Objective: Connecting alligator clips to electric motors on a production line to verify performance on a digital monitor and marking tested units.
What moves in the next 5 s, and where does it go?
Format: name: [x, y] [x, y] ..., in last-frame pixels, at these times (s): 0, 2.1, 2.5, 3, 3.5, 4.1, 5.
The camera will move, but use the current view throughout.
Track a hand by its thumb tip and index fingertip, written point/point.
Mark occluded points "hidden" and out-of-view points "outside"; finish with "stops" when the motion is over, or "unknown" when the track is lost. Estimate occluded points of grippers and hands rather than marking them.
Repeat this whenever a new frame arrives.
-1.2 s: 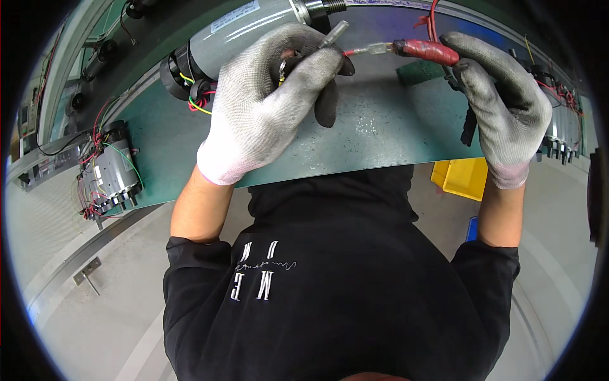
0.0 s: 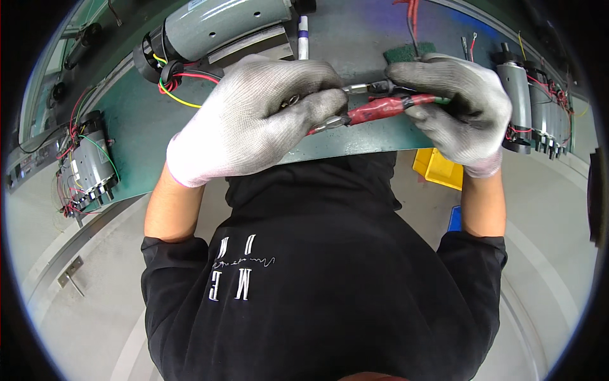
grey cylindrical electric motor: [226, 21] [220, 15] [217, 11] outside [239, 3] [209, 26] [210, 23]
red and black alligator clip leads: [381, 108] [358, 61] [358, 61] [358, 61] [358, 61] [358, 61] hidden
small black abrasive strip: hidden hidden [379, 8] hidden hidden [331, 22] hidden
left hand: [333, 100]/[332, 96] outside outside outside outside outside/[221, 1] outside

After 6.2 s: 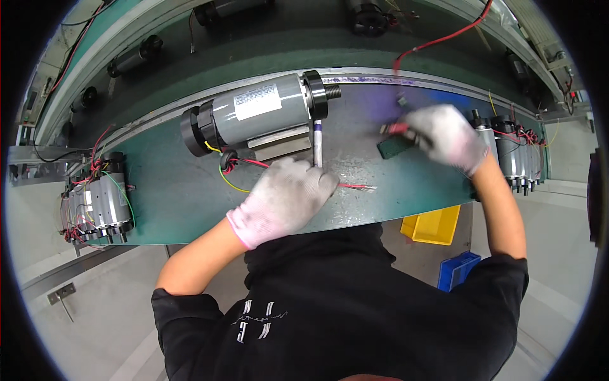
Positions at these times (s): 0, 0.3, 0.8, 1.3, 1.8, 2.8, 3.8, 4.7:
red and black alligator clip leads: [398, 129] [411, 106] stops
white marker pen: [318, 148] [318, 148] [318, 148] [339, 144] [179, 134] [178, 120] [402, 158] [389, 175]
white and purple marker cap: [318, 126] [318, 126] [318, 126] [336, 109] [212, 196] [213, 185] [373, 164] [354, 168]
black round motor end cap: [192, 131] [193, 130] [186, 127] [196, 129] [214, 123] [214, 123] [214, 123] [204, 120]
small black abrasive strip: hidden hidden [350, 118] [322, 136] hidden hidden hidden [370, 186]
left hand: [313, 200]/[326, 175] [323, 117]/[319, 66] [315, 116]/[304, 74] [322, 116]/[319, 76] [224, 205]/[215, 195] [228, 198]/[224, 187] [328, 132]/[315, 100] [321, 116]/[319, 65]
right hand: [414, 135]/[403, 121] [332, 81]/[324, 76] [337, 97]/[339, 74] [336, 138]/[332, 115] [176, 128]/[227, 152] [195, 114]/[196, 106] [393, 164]/[391, 158] [367, 174]/[361, 164]

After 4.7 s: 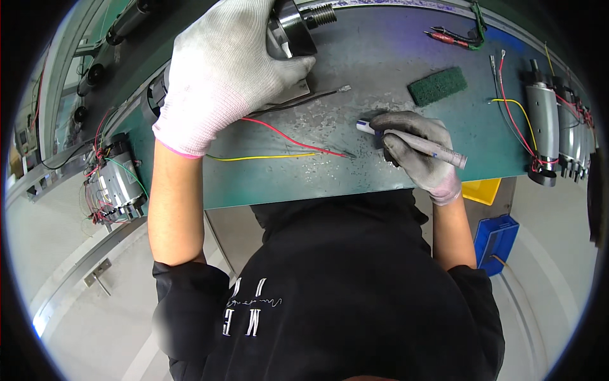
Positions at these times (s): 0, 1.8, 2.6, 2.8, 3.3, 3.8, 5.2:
grey cylindrical electric motor: hidden hidden outside [382, 61] [276, 263] [179, 307] [221, 58]
white marker pen: [414, 143] [312, 108] stops
white and purple marker cap: [365, 127] [326, 70] stops
black round motor end cap: [152, 103] hidden [202, 109] [301, 171] [170, 256] [132, 286] [164, 100]
right hand: [386, 135]/[377, 121] outside outside [397, 156]/[418, 60] [349, 267]/[367, 179] [341, 259]/[345, 165] [478, 54]/[469, 30]

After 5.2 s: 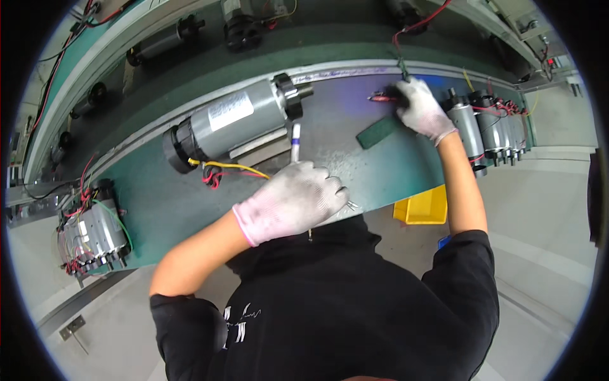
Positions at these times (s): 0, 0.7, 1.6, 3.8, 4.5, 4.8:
grey cylindrical electric motor: [238, 119] [238, 119] [238, 119] [242, 123] [235, 132] [235, 132]
red and black alligator clip leads: [384, 96] [349, 94] [337, 141] [334, 136] stops
small black abrasive strip: hidden hidden [385, 179] hidden [311, 117] [317, 118]
left hand: [326, 204]/[331, 197] [289, 139]/[292, 136] [294, 162]/[292, 151] [253, 85]/[243, 88] [263, 83]/[245, 95] [268, 82]/[247, 98]
right hand: [402, 100]/[395, 84] [365, 106]/[362, 93] [369, 135]/[353, 120] outside [298, 75]/[292, 89] [306, 79]/[296, 82]

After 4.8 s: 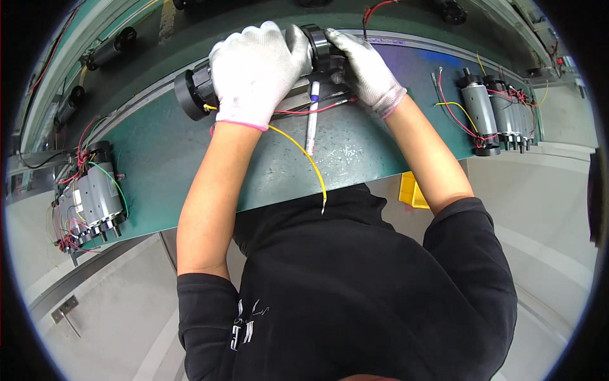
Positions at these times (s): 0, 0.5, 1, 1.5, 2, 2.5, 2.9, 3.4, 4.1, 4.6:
green scouring pad: [393, 100] [390, 100] [413, 82] [342, 46] [336, 45] [349, 52] [403, 73] stops
right hand: [331, 34]/[319, 38] [380, 105]/[407, 87] [404, 93]/[417, 61] [347, 60]/[326, 23] [344, 57]/[323, 28] [351, 59]/[334, 31] [406, 59]/[412, 42] [335, 38]/[324, 32] [330, 40]/[324, 30] unknown

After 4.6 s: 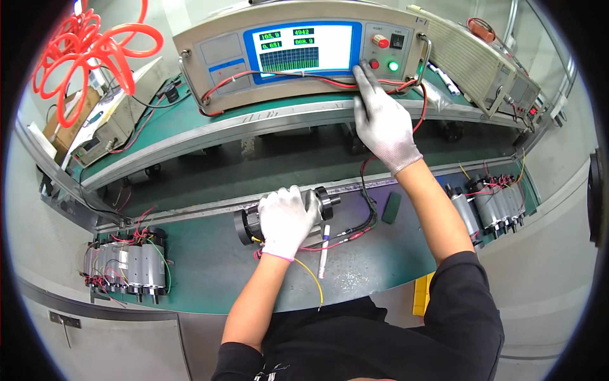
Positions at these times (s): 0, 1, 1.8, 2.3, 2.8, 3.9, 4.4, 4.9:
grey cylindrical electric motor: [285, 215] [289, 212] [288, 212] [287, 219] [297, 210] stops
red and black alligator clip leads: [354, 234] [353, 231] [377, 203] [377, 203] hidden hidden hidden hidden
white marker pen: [324, 252] [324, 252] [324, 252] [351, 239] [275, 204] [215, 230] [213, 225] [235, 255]
white and purple marker cap: [327, 231] [327, 231] [327, 231] [346, 215] [248, 254] [243, 269] [242, 271] [250, 270]
black round motor end cap: [242, 227] [242, 227] [242, 221] [244, 226] [254, 222] stops
left hand: [310, 196]/[295, 202] [329, 237]/[330, 221] [327, 220]/[312, 197] [321, 217]/[322, 185] [261, 262]/[253, 254] [254, 279]/[250, 273] [253, 280]/[248, 275] [263, 281]/[253, 266]
right hand: [362, 102]/[359, 67] [366, 232]/[358, 221] [327, 191]/[324, 187] [345, 237]/[343, 214] [293, 182]/[297, 198] [246, 226]/[248, 222] [245, 223]/[248, 219] [264, 275]/[259, 260]

